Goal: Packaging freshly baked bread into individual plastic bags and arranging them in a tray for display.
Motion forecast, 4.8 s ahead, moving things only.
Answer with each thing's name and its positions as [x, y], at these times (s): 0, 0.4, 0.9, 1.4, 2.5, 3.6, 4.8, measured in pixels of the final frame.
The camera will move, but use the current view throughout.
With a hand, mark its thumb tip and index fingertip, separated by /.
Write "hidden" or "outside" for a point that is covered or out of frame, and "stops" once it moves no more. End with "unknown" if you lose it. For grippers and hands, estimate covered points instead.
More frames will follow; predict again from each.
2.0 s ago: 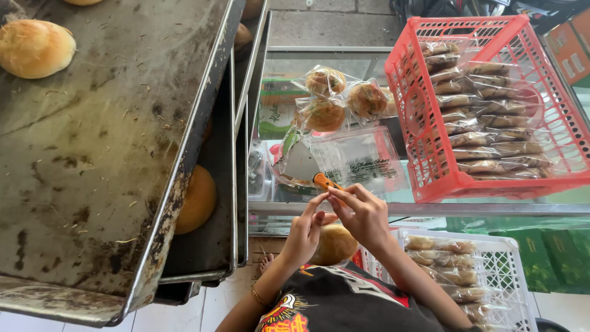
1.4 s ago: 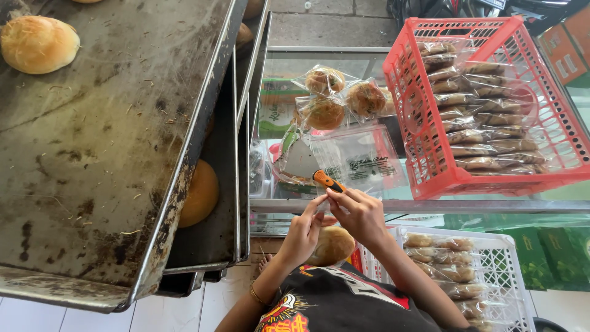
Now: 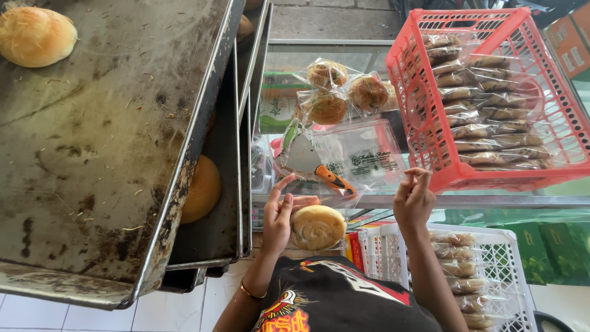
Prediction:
round bun in clear plastic bag: [318, 227] [322, 226] [332, 228] [337, 245] [338, 222] [351, 154] [375, 158]
left hand: [289, 193]/[294, 175] [288, 191]/[294, 175] [301, 198]/[310, 181] [308, 212]/[322, 202] [313, 206]/[297, 207] [306, 179]/[310, 172] [354, 174]/[351, 174]
right hand: [410, 174]/[411, 172] [354, 201]/[346, 196] [360, 202]/[353, 195] [370, 219]/[356, 207] [365, 199]/[354, 195] [353, 194]/[350, 187] [358, 242]/[359, 228]

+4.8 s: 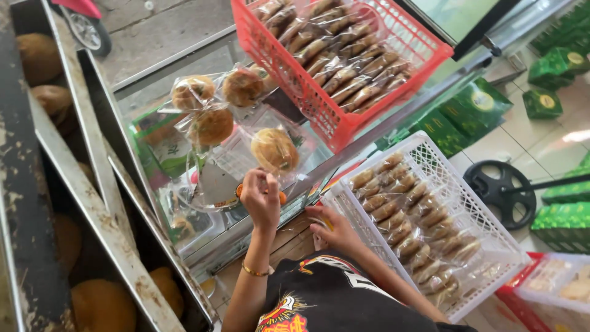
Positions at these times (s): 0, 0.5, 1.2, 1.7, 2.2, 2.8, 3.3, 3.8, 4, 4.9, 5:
round bun in clear plastic bag: [275, 151] [343, 198] [551, 268] [485, 249] [490, 251] [478, 254] [474, 254] [476, 255] [477, 252] [486, 246] [487, 246]
golden bun in clear printed bag: [211, 126] [211, 126] [211, 126] [211, 126] [211, 126] [211, 126] [212, 116] [219, 92] [334, 133] [494, 253] [505, 260]
left hand: [270, 174]/[267, 175] [338, 230]/[327, 228] [455, 256]/[457, 251] [463, 259]/[466, 248] [473, 252]/[482, 246] [266, 135]/[262, 127] [208, 128]/[190, 136] [213, 108]/[209, 116] [319, 156]/[305, 143] [479, 267]/[485, 254] [487, 275]/[499, 258]
right hand: [314, 226]/[308, 211] [361, 234]/[367, 198] [535, 275]/[565, 282] [476, 243]/[493, 246] [477, 247]/[491, 250] [466, 254]/[481, 249] [464, 255]/[480, 253] [464, 255]/[493, 255] [461, 251]/[482, 249] [520, 264]/[537, 269] [517, 255]/[539, 262]

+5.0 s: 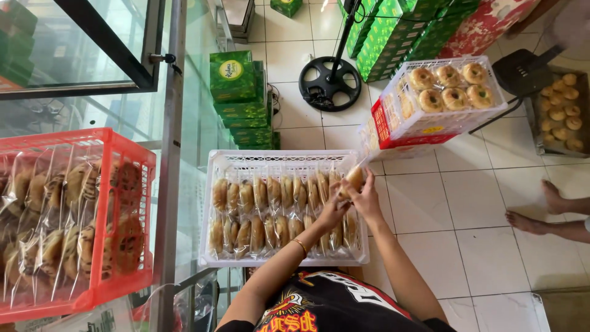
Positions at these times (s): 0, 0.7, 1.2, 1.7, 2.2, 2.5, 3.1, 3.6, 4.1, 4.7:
golden bun in clear printed bag: [351, 182] [346, 182] [344, 180] [342, 179] [343, 181] [343, 183] [344, 186] [330, 186] [340, 186] [345, 182]
left hand: [351, 205]/[347, 183] [335, 207]/[331, 190] [336, 201]/[334, 190] [311, 194]/[304, 176] [314, 192]/[316, 184] [322, 194]/[313, 196] [317, 208]/[312, 204] [169, 237]/[167, 231] [106, 274]/[63, 287] [212, 254]/[180, 253]
right hand: [347, 182]/[365, 167] [344, 191]/[352, 171] [342, 199]/[352, 174] [337, 199]/[350, 173] [336, 200]/[350, 172] [336, 199]/[350, 179] [329, 208]/[338, 202] [313, 183]/[316, 159] [307, 176]/[315, 169] [328, 162]/[326, 155]

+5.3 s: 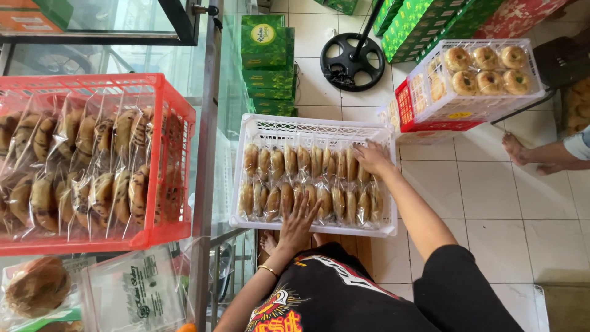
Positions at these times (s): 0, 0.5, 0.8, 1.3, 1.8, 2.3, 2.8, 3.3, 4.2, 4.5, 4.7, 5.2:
golden bun in clear printed bag: [365, 167] [379, 168] stops
left hand: [306, 223]/[321, 199] [321, 235]/[313, 198] [323, 235]/[313, 198] [328, 242]/[311, 196] [261, 196]/[243, 181] [239, 201]/[226, 187] [238, 200]/[228, 186] [238, 205]/[226, 188] [241, 206]/[226, 189] [241, 206]/[226, 190] [240, 206]/[226, 189] [246, 201]/[232, 193]
right hand: [353, 153]/[354, 143] [358, 215]/[372, 192] [363, 223]/[372, 200] [356, 217]/[358, 205] [332, 218]/[327, 200] [304, 236]/[308, 196] [295, 228]/[289, 194] [279, 210]/[279, 202] [263, 213]/[263, 201] [263, 214]/[262, 198] [262, 216]/[259, 196] [358, 211]/[372, 189]

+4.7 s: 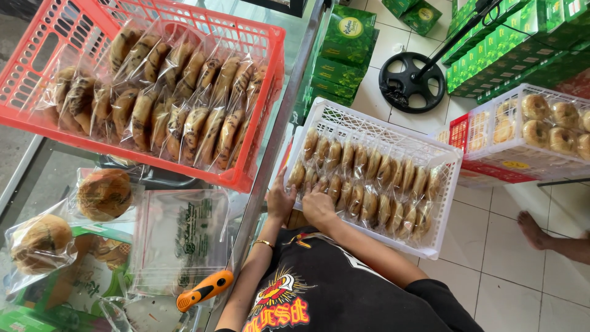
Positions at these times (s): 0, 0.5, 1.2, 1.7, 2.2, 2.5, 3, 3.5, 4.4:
left hand: [294, 185]/[283, 166] [299, 182]/[286, 171] [292, 174]/[286, 177] [294, 175]/[287, 178] [293, 174]/[287, 177] [293, 173]/[286, 175] [293, 172]/[286, 175] [292, 173]/[283, 174] [295, 179]/[285, 176]
right hand: [311, 200]/[311, 181] [411, 217]/[432, 199] [416, 224]/[427, 211] [413, 236]/[416, 223] [391, 228]/[396, 209] [390, 223]/[392, 211] [356, 219]/[360, 200] [348, 217]/[337, 192] [322, 208]/[309, 188]

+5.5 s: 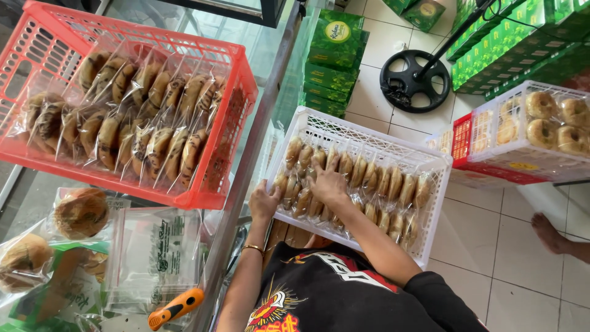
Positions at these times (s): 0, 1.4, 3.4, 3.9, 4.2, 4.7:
right hand: [308, 176]/[314, 156] [364, 186]/[368, 170] [268, 246]/[259, 235] [252, 270]/[240, 261] [207, 281]/[191, 278] [157, 291]/[138, 281]

